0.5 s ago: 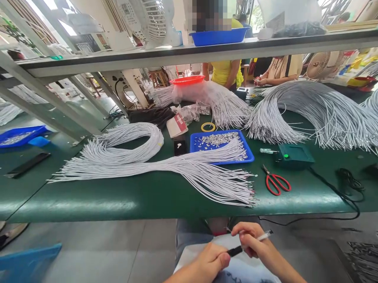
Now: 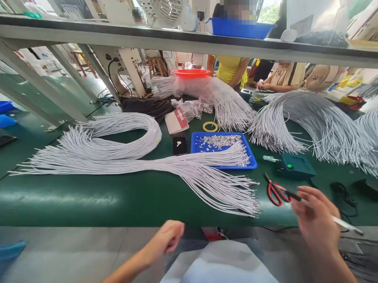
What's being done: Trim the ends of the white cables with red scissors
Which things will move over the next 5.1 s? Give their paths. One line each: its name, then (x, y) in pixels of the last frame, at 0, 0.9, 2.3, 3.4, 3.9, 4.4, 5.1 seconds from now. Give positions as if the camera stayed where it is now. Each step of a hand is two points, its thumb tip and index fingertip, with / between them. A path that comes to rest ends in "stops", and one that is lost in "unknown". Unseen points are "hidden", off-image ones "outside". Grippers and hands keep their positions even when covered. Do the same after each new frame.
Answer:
clear pen with black grip: (324, 213) hidden (272, 217) (294, 265) (304, 282) outside outside
black pen cap: hidden hidden (207, 226) (225, 252) (229, 258) (230, 260) (232, 260)
yellow tape roll: (210, 127) (200, 120) (242, 223) (250, 282) outside outside outside
left hand: (188, 220)/(179, 236) (195, 166)/(195, 172) (236, 230)/(218, 238) (243, 282)/(225, 271) outside/(232, 279) stops
right hand: (290, 193)/(284, 191) (197, 117)/(199, 118) (259, 217)/(263, 220) (295, 255)/(277, 240) (267, 272)/outside (257, 274)/outside (258, 268)/outside

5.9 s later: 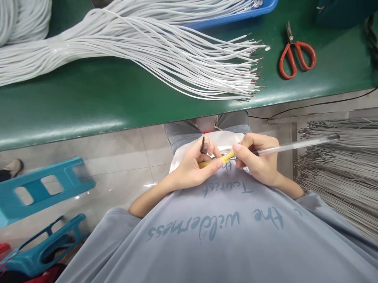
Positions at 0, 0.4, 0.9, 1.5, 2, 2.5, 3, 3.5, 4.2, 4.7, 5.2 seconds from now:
yellow tape roll: (218, 159) (218, 159) (218, 158) (218, 158) (221, 157) (221, 156) (220, 157) (220, 156) (220, 157) (219, 156) (220, 151)
right hand: (231, 145)/(243, 164) (231, 145)/(244, 162) (230, 146)/(242, 164) (230, 146)/(243, 165) (233, 143)/(246, 162) (231, 142)/(246, 161) (228, 143)/(244, 162) (229, 145)/(244, 164) (230, 146)/(244, 163) (229, 146)/(243, 163) (254, 140)/(252, 150)

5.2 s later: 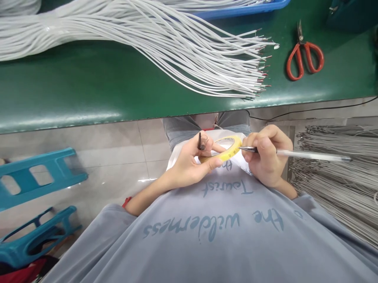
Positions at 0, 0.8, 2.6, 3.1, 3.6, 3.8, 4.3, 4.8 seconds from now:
clear pen with black grip: (292, 154) (297, 153) (293, 150) (289, 147) (291, 148) (291, 147) (294, 156) (297, 157)
black pen cap: (200, 141) (206, 143) hidden hidden (208, 144) (207, 143) (211, 144) (214, 145)
left hand: (226, 161)/(203, 154) (225, 159)/(211, 155) unknown
right hand: (260, 140)/(256, 151) (239, 142)/(251, 160) (234, 144)/(246, 161) (234, 144)/(245, 161) (234, 144)/(245, 161) (237, 142)/(247, 159) (239, 143)/(250, 162) (240, 142)/(250, 159)

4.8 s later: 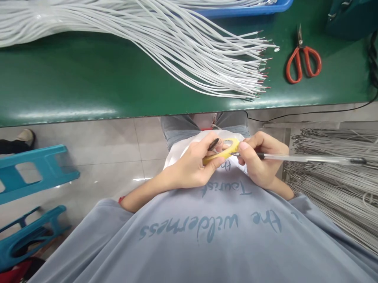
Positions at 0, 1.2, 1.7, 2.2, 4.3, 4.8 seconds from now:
right hand: (240, 142)/(249, 160) (238, 143)/(248, 160) (235, 144)/(246, 160) (256, 140)/(262, 157) unknown

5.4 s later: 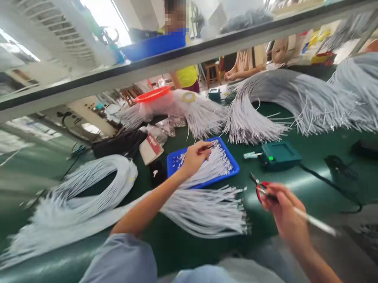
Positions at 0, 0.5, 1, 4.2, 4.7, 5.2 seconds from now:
clear pen with black grip: (298, 212) (232, 278) outside hidden hidden hidden
black pen cap: (208, 147) (165, 263) outside hidden hidden hidden
red-handled scissors: (261, 189) (261, 189) (261, 189) (261, 189) (273, 188) (310, 204)
left hand: (213, 151)/(210, 150) (175, 260)/(177, 254) outside/(185, 271) unknown
right hand: (278, 197)/(271, 194) (190, 266)/(202, 262) outside/(217, 276) (288, 172)/(283, 175) (270, 196)/(270, 188) (302, 207)/(299, 196)

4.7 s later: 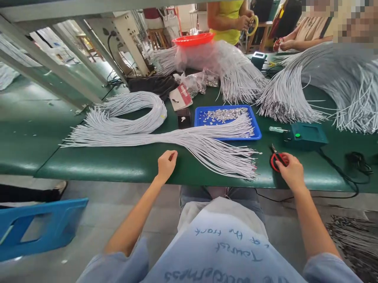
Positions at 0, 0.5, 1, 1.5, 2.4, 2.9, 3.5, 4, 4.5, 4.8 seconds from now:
red-handled scissors: (278, 159) (307, 171) (300, 167) (300, 138) hidden hidden (277, 77) (252, 76) stops
single white cable: hidden hidden hidden hidden hidden (255, 136) (239, 104) (236, 102) (237, 99) (239, 98)
left hand: (176, 152)/(178, 153) (209, 152)/(211, 153) (237, 158)/(235, 147) (233, 157)/(230, 160) (227, 138)/(228, 139) (255, 138)/(251, 146) (242, 102)/(238, 111) (239, 101)/(235, 112) (238, 105)/(238, 111) (238, 106)/(239, 109)
right hand: (275, 161)/(277, 156) (302, 169)/(302, 164) (293, 166)/(300, 163) (299, 133)/(304, 128) unknown

